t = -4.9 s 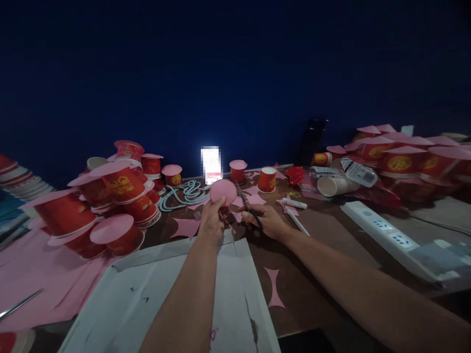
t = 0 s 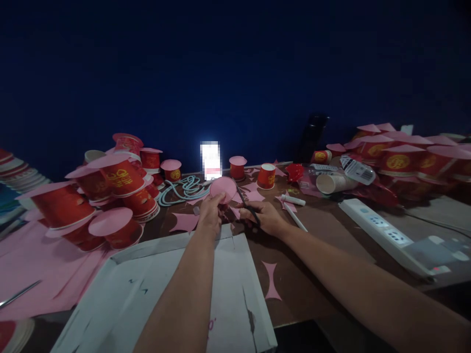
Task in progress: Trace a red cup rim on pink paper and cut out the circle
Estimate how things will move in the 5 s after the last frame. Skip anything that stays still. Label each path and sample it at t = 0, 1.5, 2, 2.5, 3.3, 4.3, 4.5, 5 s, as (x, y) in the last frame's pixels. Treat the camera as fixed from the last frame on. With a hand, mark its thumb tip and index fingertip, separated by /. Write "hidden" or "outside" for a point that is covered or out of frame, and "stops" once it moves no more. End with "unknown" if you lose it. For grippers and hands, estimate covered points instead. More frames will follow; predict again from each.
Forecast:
right hand: (240, 211)/(235, 208) (241, 210)/(237, 208) (241, 210)/(237, 207) (240, 210)/(238, 209) (242, 205)/(241, 209) (243, 207)/(245, 214) (242, 207)/(242, 212) (243, 208)/(239, 209)

